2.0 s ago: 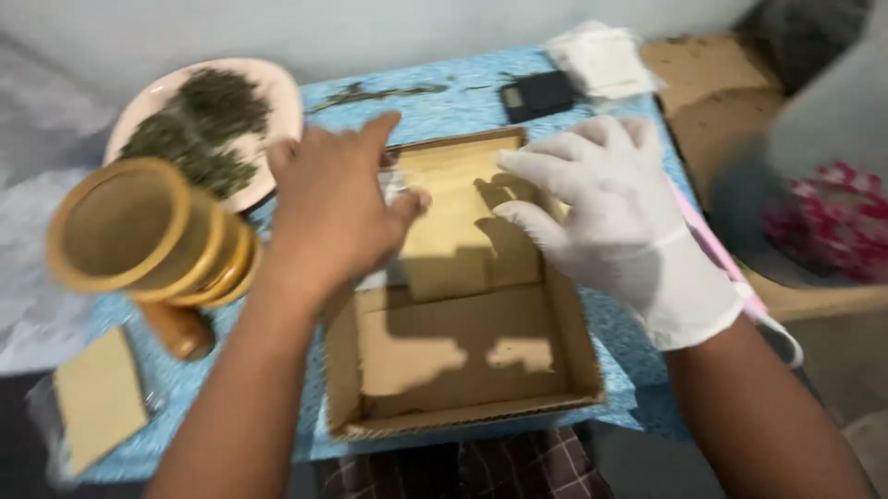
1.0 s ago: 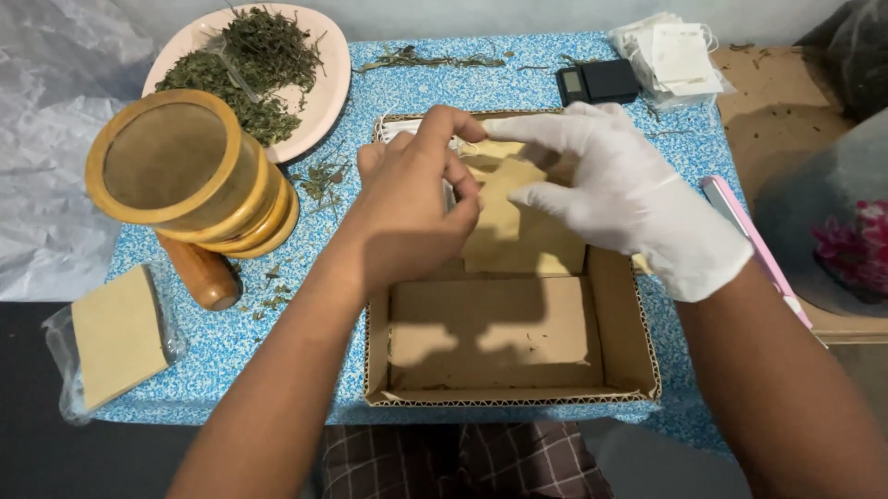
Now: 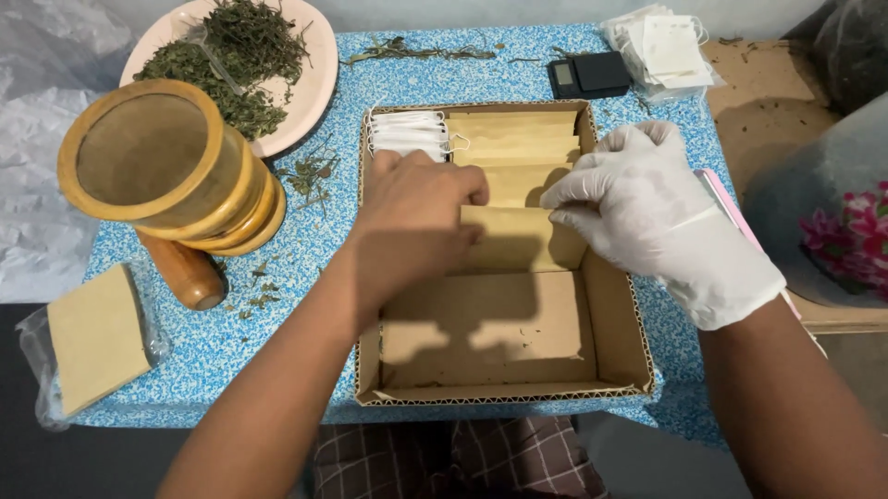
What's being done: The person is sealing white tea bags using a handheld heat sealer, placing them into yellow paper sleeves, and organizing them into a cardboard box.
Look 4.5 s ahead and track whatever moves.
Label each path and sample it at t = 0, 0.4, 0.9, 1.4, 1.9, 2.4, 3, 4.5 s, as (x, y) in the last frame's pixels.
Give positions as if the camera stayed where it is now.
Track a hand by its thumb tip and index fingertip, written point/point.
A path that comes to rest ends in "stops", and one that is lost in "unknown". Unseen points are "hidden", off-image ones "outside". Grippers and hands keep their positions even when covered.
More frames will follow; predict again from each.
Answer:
yellow paper sleeve: (508, 238) (511, 225) (474, 247) stops
white tea bag: hidden hidden hidden (422, 223) (422, 223) (434, 219) (431, 220) (513, 198)
left hand: (488, 236)/(480, 214) (450, 222)/(448, 197) (438, 242)/(437, 214) (410, 230)/(411, 196) (372, 193)/(379, 198) (402, 191)/(402, 200) (397, 189)/(399, 199) (501, 231)/(518, 171)
right hand: (553, 216)/(549, 208) (554, 209)/(548, 195) (565, 222)/(548, 218) (515, 241)/(486, 214) (474, 212)/(439, 221) (479, 217)/(445, 212) (467, 215)/(454, 214) (513, 202)/(500, 171)

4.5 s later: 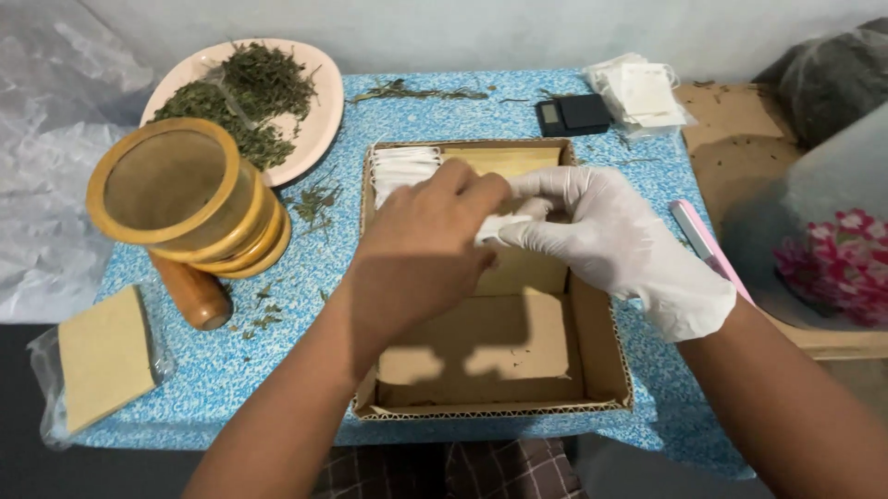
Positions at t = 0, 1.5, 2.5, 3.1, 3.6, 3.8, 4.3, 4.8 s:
white tea bag: (499, 229) (498, 264) (505, 265) (498, 248) stops
pink handheld heat sealer: (709, 249) (709, 249) (709, 249) (741, 268) (727, 274) (739, 264) (711, 223) (571, 210)
left hand: (490, 258)/(504, 204) (473, 265)/(482, 229) (514, 232)/(510, 206) (648, 250)/(695, 213) (670, 293)/(703, 236) (661, 291)/(706, 230) (620, 274)/(665, 173) (461, 261)/(458, 239)
right hand: (498, 232)/(487, 204) (528, 245)/(518, 217) (548, 241)/(548, 206) (719, 258)/(725, 238) (683, 294)/(713, 246) (697, 288)/(724, 240) (663, 248)/(690, 180) (564, 238)/(549, 171)

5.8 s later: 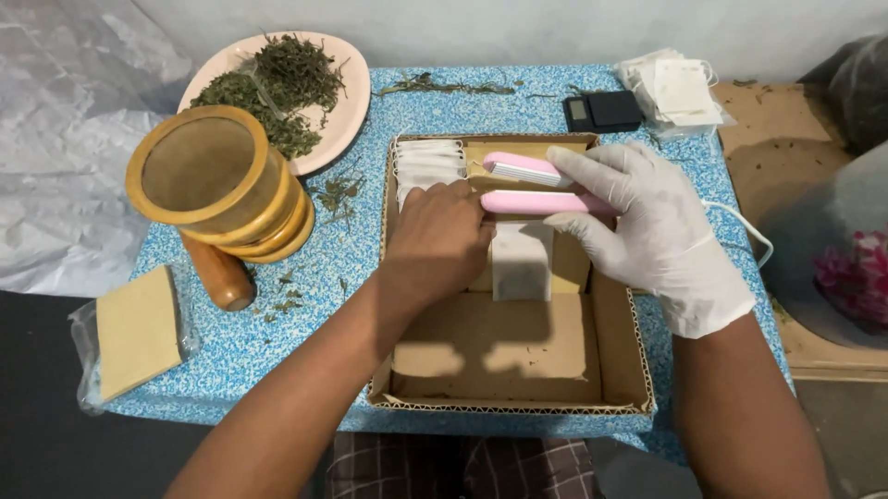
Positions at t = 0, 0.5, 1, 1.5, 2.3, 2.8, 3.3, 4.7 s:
white tea bag: (522, 261) (493, 236) (489, 226) (490, 208) (497, 225) (500, 237) stops
pink handheld heat sealer: (572, 193) (589, 195) (574, 205) (583, 191) (569, 207) (559, 211) (555, 212) (544, 212)
left hand: (489, 221)/(477, 225) (468, 208)/(471, 210) (463, 206)/(432, 209) (459, 200)/(425, 204) (476, 217)/(454, 196) (486, 223)/(457, 211) (487, 230)/(456, 217) (498, 224)/(496, 207)
right hand: (552, 221)/(557, 153) (572, 223)/(575, 162) (575, 227)/(564, 176) (571, 222)/(580, 160) (557, 227)/(562, 178) (559, 228)/(548, 184) (558, 224)/(545, 183) (544, 232)/(550, 180)

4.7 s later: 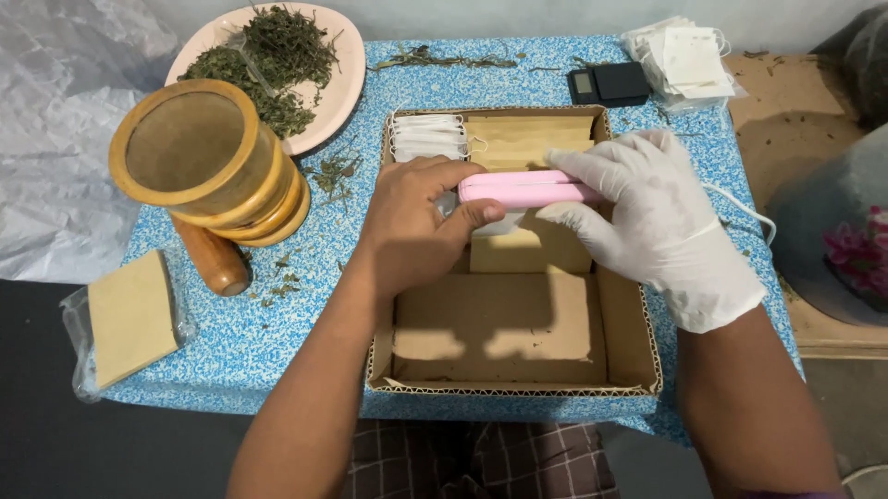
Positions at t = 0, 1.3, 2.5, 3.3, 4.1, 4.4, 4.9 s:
right hand: (547, 212)/(554, 157) (549, 213)/(553, 174) (552, 206)/(550, 169) (542, 203)/(546, 165) (524, 201)/(537, 163) (529, 209)/(532, 158) (530, 200)/(537, 161)

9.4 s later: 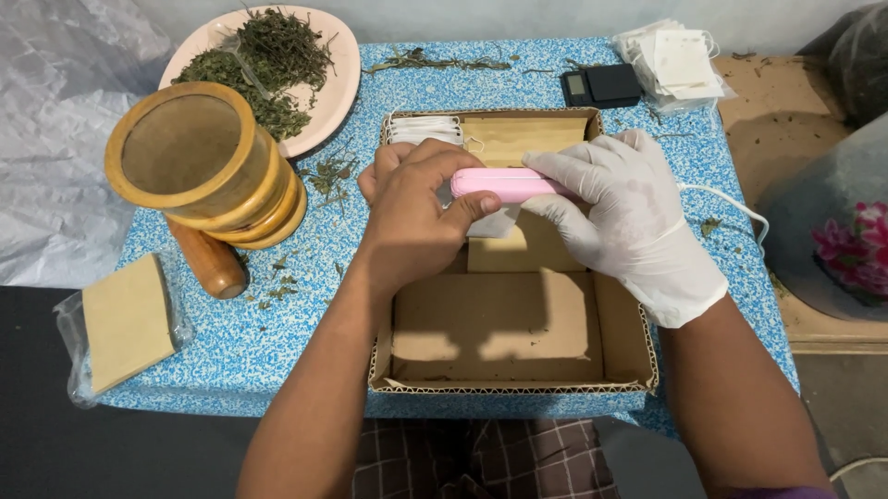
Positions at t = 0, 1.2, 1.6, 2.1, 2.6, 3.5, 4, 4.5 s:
pink handheld heat sealer: (537, 184) (537, 185) (537, 186) (538, 185) (537, 186) (552, 195) stops
left hand: (498, 198)/(488, 178) (498, 199)/(488, 178) (498, 199)/(488, 178) (499, 199)/(488, 176) (497, 198)/(487, 178) (511, 213)/(492, 181) stops
right hand: (525, 198)/(531, 158) (525, 200)/(531, 161) (526, 198)/(530, 161) (525, 198)/(530, 160) (526, 198)/(530, 161) (550, 205)/(546, 169) (546, 207)/(544, 173) (552, 209)/(544, 177)

